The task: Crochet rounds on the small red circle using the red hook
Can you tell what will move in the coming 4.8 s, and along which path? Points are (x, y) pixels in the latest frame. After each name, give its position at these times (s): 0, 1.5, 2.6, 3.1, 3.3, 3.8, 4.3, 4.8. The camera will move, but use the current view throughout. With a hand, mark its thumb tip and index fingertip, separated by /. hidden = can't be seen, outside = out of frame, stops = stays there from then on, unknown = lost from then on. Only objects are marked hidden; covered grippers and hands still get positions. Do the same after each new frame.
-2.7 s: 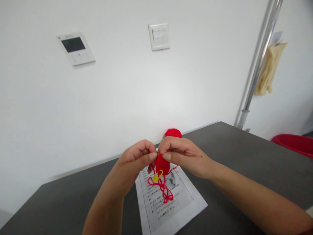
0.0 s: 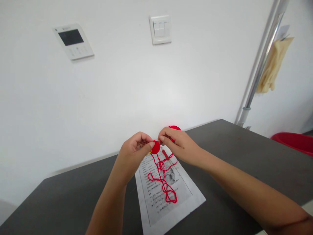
small red crochet circle with yellow stitch marker: (155, 147) (151, 142) (151, 144) (153, 146) (154, 145) (163, 147) (165, 145) (171, 147)
red-handled metal crochet hook: (165, 155) (170, 135) (188, 133) (186, 136) (183, 135) (186, 142) (190, 136) (191, 134)
left hand: (156, 143)/(153, 145) (150, 137)/(149, 137) (151, 138)/(150, 138) (152, 138)/(152, 139) (155, 140)/(153, 137) (163, 143)/(159, 143) (157, 141)/(153, 138) (152, 134)/(155, 135)
right hand: (161, 137)/(160, 143) (171, 134)/(166, 132) (184, 123)/(184, 140) (176, 128)/(180, 145) (177, 126)/(167, 134) (161, 144)/(163, 141) (165, 141)/(169, 140) (169, 142)/(175, 140)

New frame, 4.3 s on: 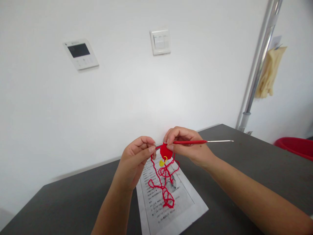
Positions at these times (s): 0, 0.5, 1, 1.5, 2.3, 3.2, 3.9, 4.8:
small red crochet circle with yellow stitch marker: (166, 151) (171, 154) (166, 155) (165, 154) (174, 138) (163, 148) (160, 152) (157, 155)
red-handled metal crochet hook: (190, 142) (190, 141) (187, 142) (188, 146) (194, 134) (186, 150) (185, 162) (190, 144)
left hand: (158, 147)/(154, 145) (152, 140)/(156, 142) (123, 133)/(133, 133) (126, 135)/(134, 134) (142, 140)/(139, 142) (147, 143)/(150, 139) (163, 148)/(155, 132) (158, 149)/(152, 132)
right hand: (165, 148)/(170, 146) (169, 149)/(175, 146) (164, 151)/(171, 148) (165, 151)/(170, 151) (177, 131)/(177, 133) (167, 146)/(168, 150) (165, 154)/(163, 155) (169, 152)/(168, 152)

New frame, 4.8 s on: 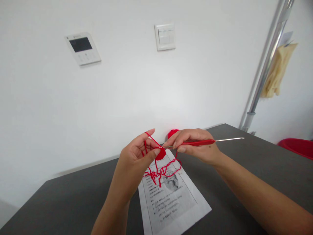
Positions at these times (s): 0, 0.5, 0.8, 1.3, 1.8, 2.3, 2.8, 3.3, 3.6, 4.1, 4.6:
small red crochet circle with yellow stitch marker: (160, 153) (159, 151) (157, 148) (160, 149) (166, 150) (156, 146) (159, 149) (159, 153) (163, 153) (163, 154) (157, 156)
red-handled metal crochet hook: (197, 143) (197, 153) (193, 164) (190, 168) (192, 166) (186, 159) (193, 135) (194, 159) (193, 159) (189, 164) (192, 158)
left hand: (162, 147)/(155, 130) (160, 146)/(154, 132) (154, 145)/(153, 135) (157, 148)/(157, 139) (166, 143)/(158, 135) (154, 142)/(150, 132) (159, 142)/(156, 134) (162, 145)/(161, 136) (164, 146)/(160, 130) (168, 148)/(171, 141) (163, 150)/(162, 135)
right hand: (175, 151)/(173, 151) (173, 151)/(170, 156) (168, 156)/(165, 157) (168, 155)/(164, 155) (172, 156)/(168, 156) (165, 153)/(163, 153) (172, 139)/(172, 143) (169, 156)/(166, 157) (168, 155)/(165, 155) (166, 160)/(164, 154) (167, 158)/(165, 157)

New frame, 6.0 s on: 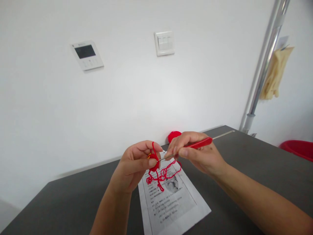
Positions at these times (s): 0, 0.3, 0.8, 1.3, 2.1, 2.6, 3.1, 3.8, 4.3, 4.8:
small red crochet circle with yellow stitch marker: (154, 163) (156, 158) (160, 156) (162, 159) (159, 156) (159, 156) (162, 155) (163, 148) (152, 144) (160, 157)
red-handled metal crochet hook: (196, 146) (198, 168) (200, 154) (201, 168) (201, 151) (200, 161) (192, 166) (181, 165) (182, 156) (192, 157)
left hand: (159, 161)/(159, 153) (161, 154)/(158, 144) (161, 150)/(157, 144) (164, 153)/(162, 148) (160, 151)/(159, 144) (159, 152)/(159, 145) (158, 153)/(161, 143) (163, 144)/(158, 135) (149, 142)/(153, 137) (163, 155)/(164, 149)
right hand: (179, 152)/(176, 154) (171, 166)/(167, 165) (175, 157)/(173, 159) (174, 164)/(170, 162) (179, 158)/(175, 160) (175, 162)/(171, 164) (168, 157)/(166, 157) (166, 154)/(163, 153) (167, 153)/(162, 151) (169, 158)/(164, 157)

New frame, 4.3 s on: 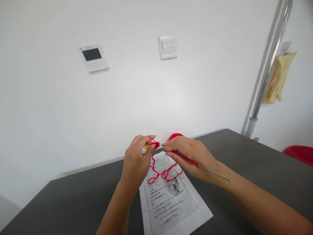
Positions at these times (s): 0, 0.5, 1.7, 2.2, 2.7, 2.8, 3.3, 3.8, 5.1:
small red crochet circle with yellow stitch marker: (155, 146) (162, 158) (160, 150) (157, 160) (149, 159) (148, 159) (154, 158) (161, 158) (161, 160)
red-handled metal crochet hook: (184, 158) (195, 160) (183, 169) (191, 163) (198, 164) (200, 166) (199, 153) (197, 169) (201, 153)
left hand: (152, 143)/(156, 139) (166, 156)/(166, 150) (164, 147)/(158, 132) (163, 158)/(168, 141) (154, 157)/(160, 138) (152, 157)/(161, 141) (160, 156)/(161, 143) (170, 157)/(167, 142) (159, 154)/(160, 144)
right hand: (170, 154)/(165, 152) (172, 160)/(167, 159) (165, 158)/(162, 157) (171, 163)/(169, 161) (176, 163)/(172, 162) (176, 167)/(172, 167) (181, 156)/(178, 155) (173, 163)/(171, 165) (182, 161)/(183, 163)

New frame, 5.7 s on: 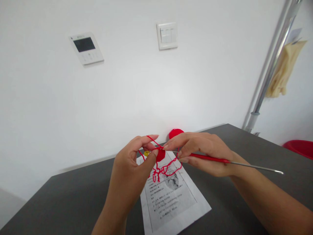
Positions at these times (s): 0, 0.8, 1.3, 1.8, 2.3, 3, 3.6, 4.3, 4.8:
small red crochet circle with yellow stitch marker: (160, 155) (162, 156) (158, 157) (159, 154) (163, 150) (163, 153) (157, 145) (157, 148) (156, 151)
red-handled metal crochet hook: (209, 158) (203, 164) (206, 154) (205, 160) (197, 160) (197, 167) (188, 158) (194, 139) (194, 142)
left hand: (157, 149)/(158, 139) (162, 150)/(161, 137) (157, 149)/(158, 138) (154, 148)/(157, 138) (157, 145)/(158, 141) (165, 147)/(161, 132) (156, 142)/(152, 126) (157, 143)/(156, 135) (159, 147)/(157, 137)
right hand: (183, 159)/(179, 166) (177, 161)/(173, 164) (181, 159)/(182, 164) (181, 159)/(179, 165) (174, 155)/(172, 157) (175, 161)/(170, 161) (168, 152)/(164, 152) (174, 143)/(174, 142) (173, 147)/(175, 144)

